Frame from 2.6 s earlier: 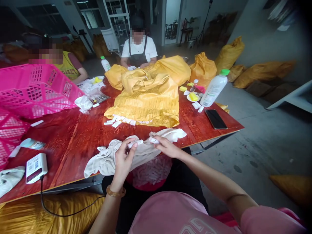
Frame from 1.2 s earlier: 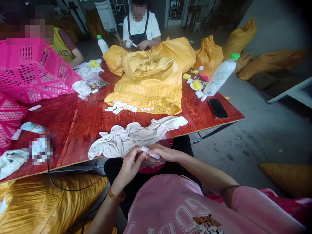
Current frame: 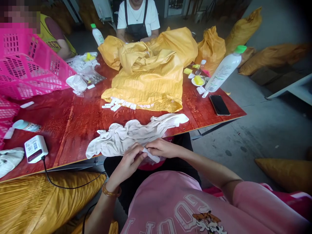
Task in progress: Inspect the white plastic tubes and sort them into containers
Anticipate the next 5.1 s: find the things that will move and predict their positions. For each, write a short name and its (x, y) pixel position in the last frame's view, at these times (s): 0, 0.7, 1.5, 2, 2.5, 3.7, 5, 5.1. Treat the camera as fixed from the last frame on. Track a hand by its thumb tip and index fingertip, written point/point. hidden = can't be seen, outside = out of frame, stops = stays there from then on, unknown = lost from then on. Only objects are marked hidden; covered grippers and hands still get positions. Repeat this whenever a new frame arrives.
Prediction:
white plastic tube: hidden hidden (122, 115) (123, 114) (141, 136) (147, 150) hidden hidden
white plastic tube: hidden hidden hidden hidden (151, 140) (155, 155) hidden hidden
white plastic tube: hidden hidden (127, 119) (127, 119) (127, 119) (127, 119) (123, 121) (122, 124)
left hand: (146, 154)/(146, 157) (132, 138)/(134, 135) (119, 114)/(120, 113) (125, 115)/(124, 113) (136, 140)/(137, 134) (146, 155)/(148, 153) (125, 121)/(123, 122) (124, 124)/(122, 124)
right hand: (148, 152)/(151, 156) (152, 158)/(146, 155) (153, 98)/(151, 99) (149, 100)/(148, 100) (147, 144)/(149, 145) (151, 153)/(148, 155) (155, 100)/(150, 101) (154, 100)/(150, 102)

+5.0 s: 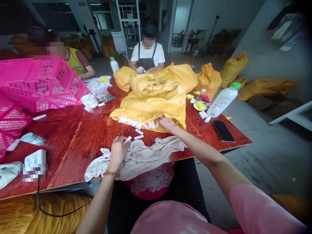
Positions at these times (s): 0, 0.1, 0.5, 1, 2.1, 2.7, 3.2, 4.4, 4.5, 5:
white plastic tube: (128, 140) (127, 144) (134, 156) (147, 169) hidden hidden hidden hidden hidden hidden
white plastic tube: hidden hidden (158, 151) (151, 169) (156, 173) hidden hidden hidden hidden hidden
white plastic tube: (139, 137) (139, 137) (139, 137) (139, 137) (139, 137) (138, 137) (134, 152) (152, 169) (150, 170) (147, 169)
white plastic tube: hidden hidden hidden hidden hidden hidden (164, 127) (155, 168) stops
left hand: (131, 141)/(129, 141) (130, 145)/(128, 144) (138, 158)/(138, 154) (148, 174)/(150, 162) (143, 176)/(147, 170) (140, 139)/(139, 138) (135, 151)/(135, 151) (150, 173)/(155, 164) (148, 171)/(151, 160) (148, 169)/(149, 179)
right hand: (161, 122)/(156, 122) (159, 121)/(156, 123) (158, 155)/(155, 154) (153, 173)/(148, 171) (158, 181)/(152, 177) (156, 124)/(153, 124) (165, 129)/(164, 127) (155, 170)/(154, 170) (154, 173)/(152, 173) (156, 174)/(153, 174)

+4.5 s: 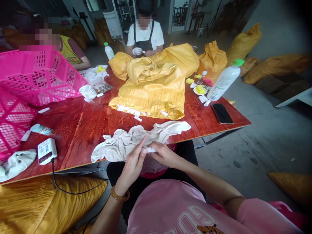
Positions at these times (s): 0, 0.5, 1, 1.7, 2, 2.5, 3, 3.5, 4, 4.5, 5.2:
yellow woven sack: (151, 88) (151, 88) (151, 88) (151, 88) (151, 88) (151, 88) (151, 88) (151, 88) (151, 88) (148, 80) (151, 91)
white plastic tube: (151, 150) (151, 149) (155, 160) (158, 155) hidden hidden hidden hidden hidden hidden hidden
white plastic tube: (138, 118) (138, 118) (138, 118) (138, 118) (138, 118) (139, 136) (142, 150) hidden hidden hidden hidden
white plastic tube: (164, 112) (164, 112) (164, 112) (164, 112) (162, 110) (152, 138) (147, 155) (147, 152) (153, 158) hidden hidden
left hand: (144, 151)/(146, 142) (144, 149)/(145, 157) (148, 159)/(150, 158) (139, 132)/(144, 128) (141, 121)/(142, 122) (136, 140)/(136, 135) (139, 151)/(140, 145) (143, 147)/(142, 159) (135, 144)/(136, 141) (129, 139)/(130, 138) (132, 137)/(131, 132)
right hand: (150, 153)/(149, 153) (152, 154)/(149, 154) (153, 156)/(151, 159) (160, 161)/(157, 157) (165, 115)/(165, 114) (152, 142)/(150, 139) (145, 158)/(145, 157) (153, 152)/(147, 145) (155, 162)/(151, 155) (159, 91)/(161, 76) (154, 126)/(152, 121)

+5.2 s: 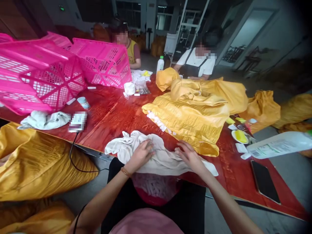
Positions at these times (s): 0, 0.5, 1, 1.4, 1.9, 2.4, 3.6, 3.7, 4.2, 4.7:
off-white cloth: (157, 158) (151, 159) (149, 161) (154, 155) stops
white plastic tube: hidden hidden (132, 144) (132, 143) (132, 134) hidden (175, 181) (176, 183) hidden hidden
white plastic tube: hidden hidden hidden hidden (151, 136) (173, 158) (175, 178) (174, 180) (175, 183) (177, 189)
left hand: (153, 150)/(154, 144) (135, 142)/(138, 143) (132, 161)/(136, 159) (135, 148)/(131, 144) (133, 137)/(132, 135) (165, 155)/(167, 154) (169, 178)/(170, 175) (170, 178)/(172, 175) (169, 175)/(174, 166) (174, 186)/(168, 194)
right hand: (180, 152)/(178, 145) (152, 147)/(151, 139) (154, 150)/(152, 150) (148, 147)/(147, 148) (150, 134)/(149, 135) (171, 159)/(165, 159) (177, 182)/(173, 176) (176, 183)/(172, 177) (172, 188)/(169, 186) (173, 196)/(170, 197)

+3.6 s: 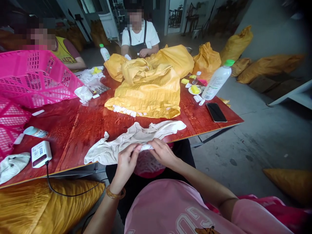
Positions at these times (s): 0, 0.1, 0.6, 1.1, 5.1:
left hand: (139, 149)/(141, 146) (140, 149)/(143, 146) (139, 147)/(143, 139) (144, 152)/(143, 160) (149, 116)/(136, 107)
right hand: (150, 149)/(147, 146) (149, 150)/(146, 148) (147, 154)/(146, 155) (147, 159)/(147, 161) unknown

